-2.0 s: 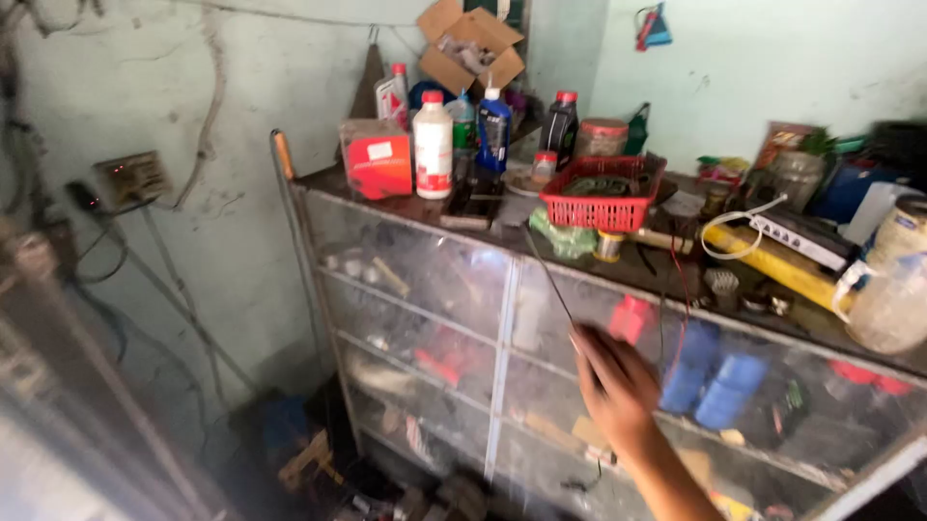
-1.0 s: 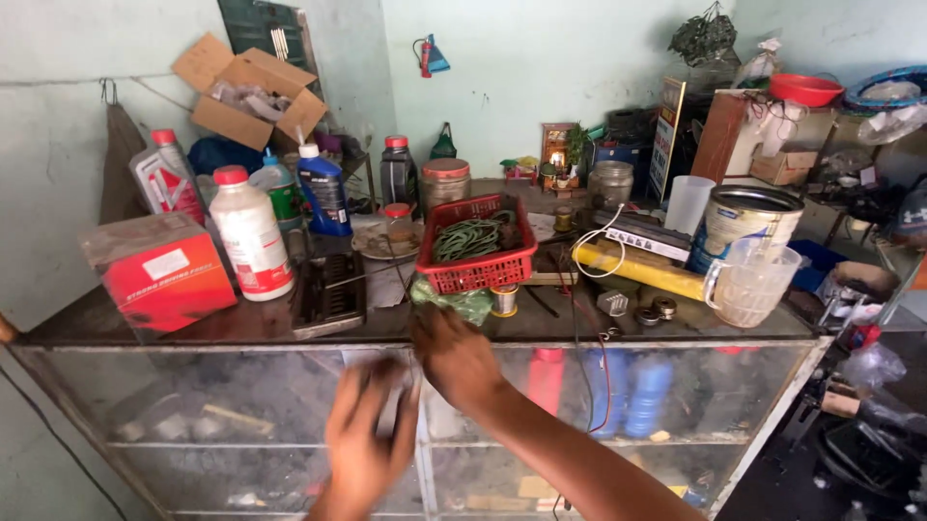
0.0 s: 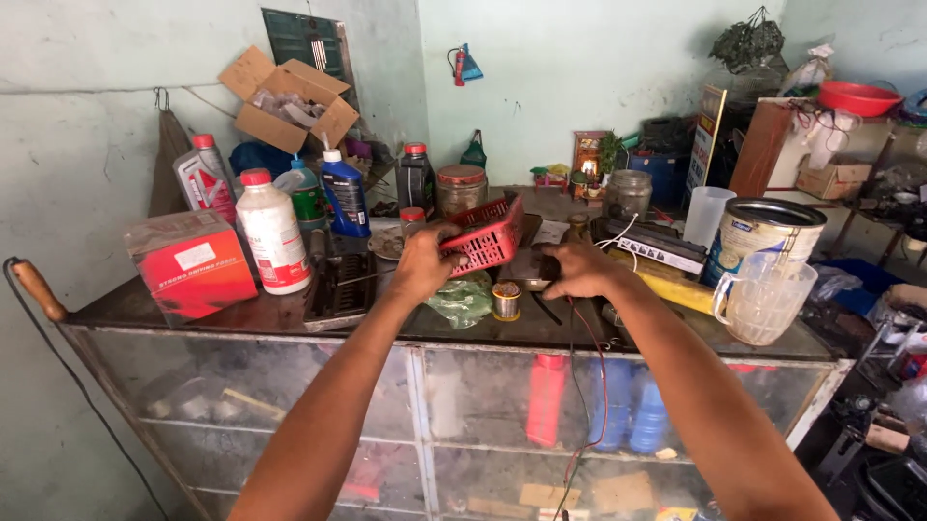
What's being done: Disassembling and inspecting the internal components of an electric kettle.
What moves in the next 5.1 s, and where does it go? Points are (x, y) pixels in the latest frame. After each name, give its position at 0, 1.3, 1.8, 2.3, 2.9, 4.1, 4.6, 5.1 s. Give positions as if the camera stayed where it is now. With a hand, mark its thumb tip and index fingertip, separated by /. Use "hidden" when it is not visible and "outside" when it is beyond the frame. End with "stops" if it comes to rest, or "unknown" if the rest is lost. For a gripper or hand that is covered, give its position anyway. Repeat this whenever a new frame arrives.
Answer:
red plastic basket: (482, 239) (663, 426) hidden hidden hidden hidden hidden hidden
analog multimeter with test leads: (530, 268) outside hidden hidden hidden hidden hidden hidden
left hand: (462, 260)/(458, 231) outside unknown

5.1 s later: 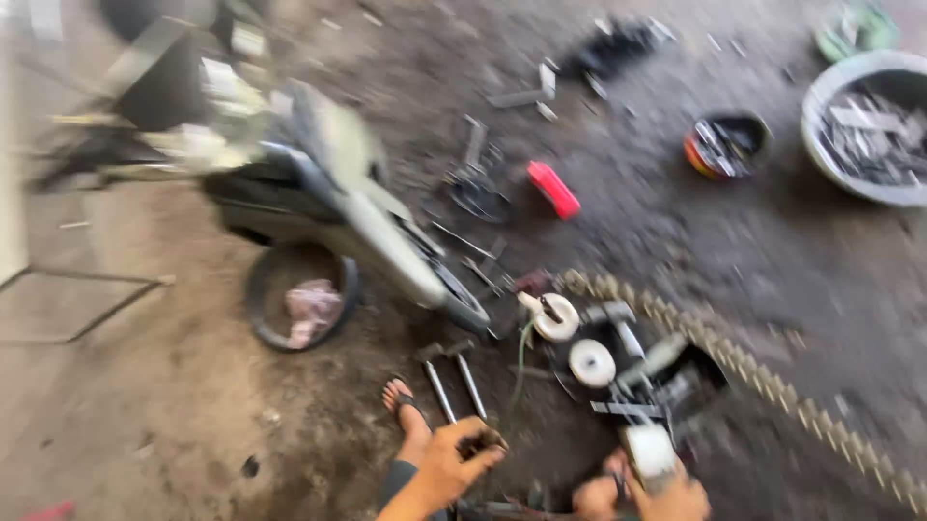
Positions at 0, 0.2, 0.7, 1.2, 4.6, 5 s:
analog multimeter with test leads: (652, 454) (610, 413) (559, 349) (559, 389) stops
white electric kettle: (553, 316) (553, 316) (553, 316) (574, 291) (673, 491) (673, 491)
left hand: (503, 460)/(500, 453) (508, 430)/(501, 422) (512, 385)/(509, 382) (510, 401)/(510, 395) (525, 378)/(524, 369) (540, 397)/(541, 391)
right hand: (611, 504)/(660, 478) (600, 433)/(633, 403) (547, 365)/(573, 340) (558, 310)/(588, 268) (468, 454)/(469, 444) (589, 350)/(581, 356)

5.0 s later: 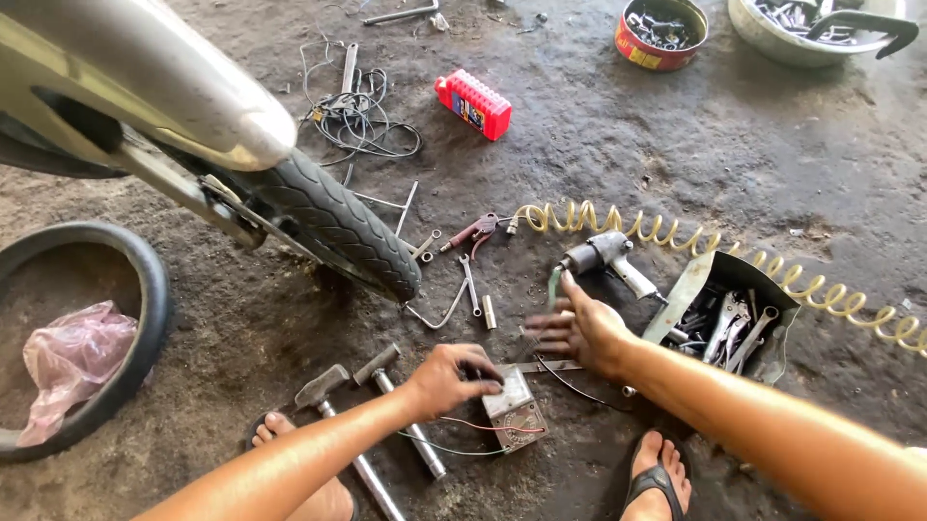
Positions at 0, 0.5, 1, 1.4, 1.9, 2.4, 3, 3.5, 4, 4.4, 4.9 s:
left hand: (497, 387)/(496, 376) (498, 361)/(502, 357) (469, 290)/(476, 302) (483, 305)/(484, 319) (485, 311)/(491, 308) (481, 309)/(480, 303) stops
right hand: (552, 297)/(540, 314) (558, 306)/(540, 310) (506, 336)/(492, 325) (491, 321)/(491, 326) (513, 304)/(514, 305) (503, 309)/(495, 308) (510, 299)/(507, 292) (546, 280)/(545, 285) (527, 287)/(510, 304) (529, 385)/(531, 376) (516, 301)/(496, 332)

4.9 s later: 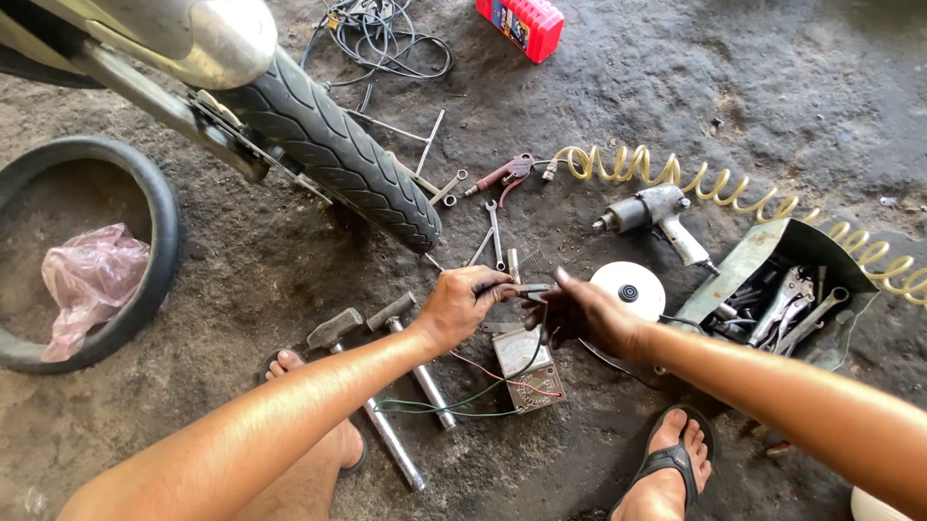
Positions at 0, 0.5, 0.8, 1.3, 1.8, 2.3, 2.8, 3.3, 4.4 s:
left hand: (508, 290)/(511, 281) (511, 301)/(511, 288) (509, 294)/(508, 281) (505, 296)/(509, 276) (506, 306)/(511, 288) (508, 307)/(512, 288) (498, 307)/(498, 292) (505, 305)/(498, 299) (513, 294)/(511, 330)
right hand: (552, 280)/(526, 311) (539, 300)/(523, 308) (535, 300)/(524, 299) (534, 304)/(530, 297) (535, 310)/(532, 299) (535, 308)/(531, 304) (609, 301)/(603, 307) (571, 319)/(577, 320) (526, 363)/(516, 336)

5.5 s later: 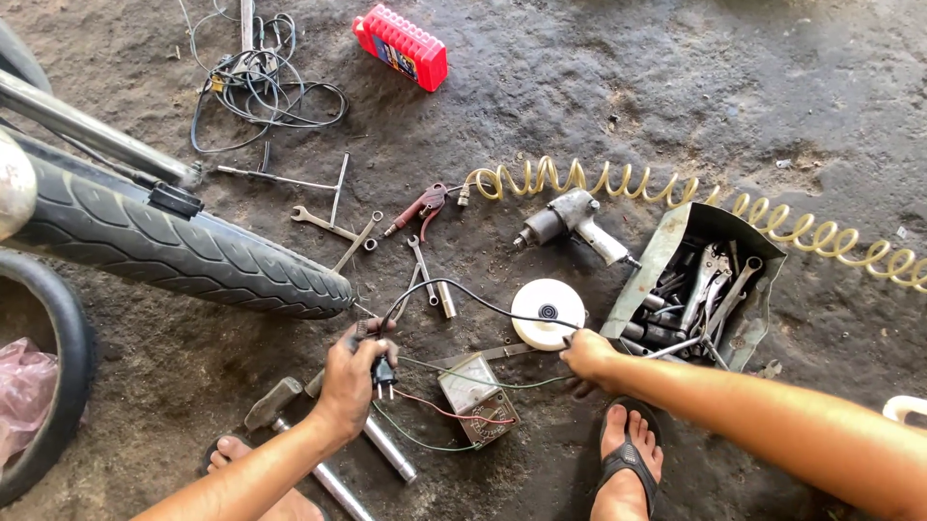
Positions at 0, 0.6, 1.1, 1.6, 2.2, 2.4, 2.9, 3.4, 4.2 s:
round white kettle base with black cord: (547, 314) (549, 281) (534, 284) (491, 293) (492, 294) (492, 295) (492, 296) (491, 294) (484, 293)
left hand: (381, 341)/(393, 329) (374, 360)/(389, 345) (388, 365)/(402, 347) (419, 366)/(420, 346) (433, 366)/(433, 345) (437, 369)/(436, 349) (440, 371)/(440, 354) (452, 371)/(452, 352) (480, 382)/(478, 365)
right hand: (559, 352)/(563, 360) (569, 291)/(573, 281) (548, 284)/(546, 265) (531, 328)/(536, 322) (489, 442)/(470, 431) (484, 441)/(467, 433) (481, 432)/(470, 431) (479, 435)/(465, 399) (457, 322)/(446, 315)

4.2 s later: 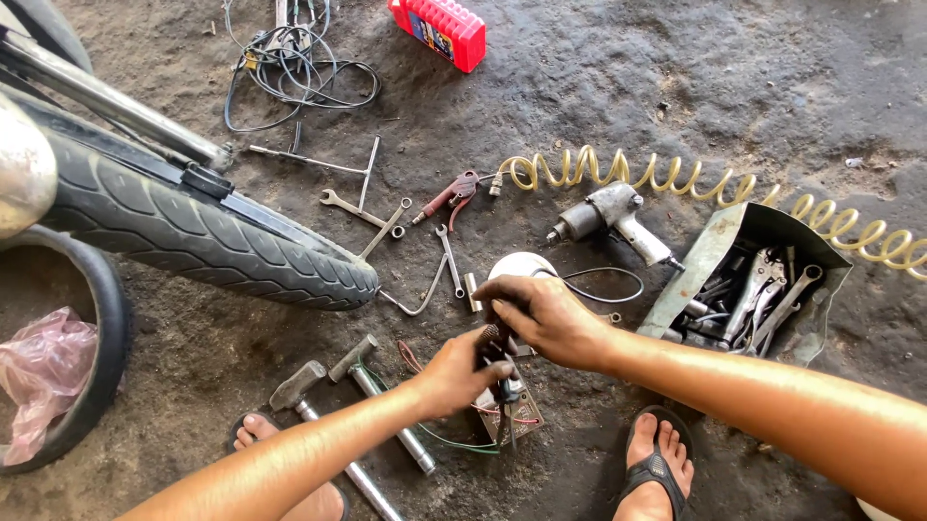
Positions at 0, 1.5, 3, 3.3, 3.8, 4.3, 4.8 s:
left hand: (510, 370)/(509, 352) (460, 258)/(459, 233) (460, 266)/(459, 244) stops
right hand: (494, 308)/(482, 300) (542, 286)/(544, 280) (539, 271)/(537, 277) (541, 270)/(542, 275) (534, 270)/(536, 274) (536, 268)/(537, 270) (531, 266)/(537, 267)

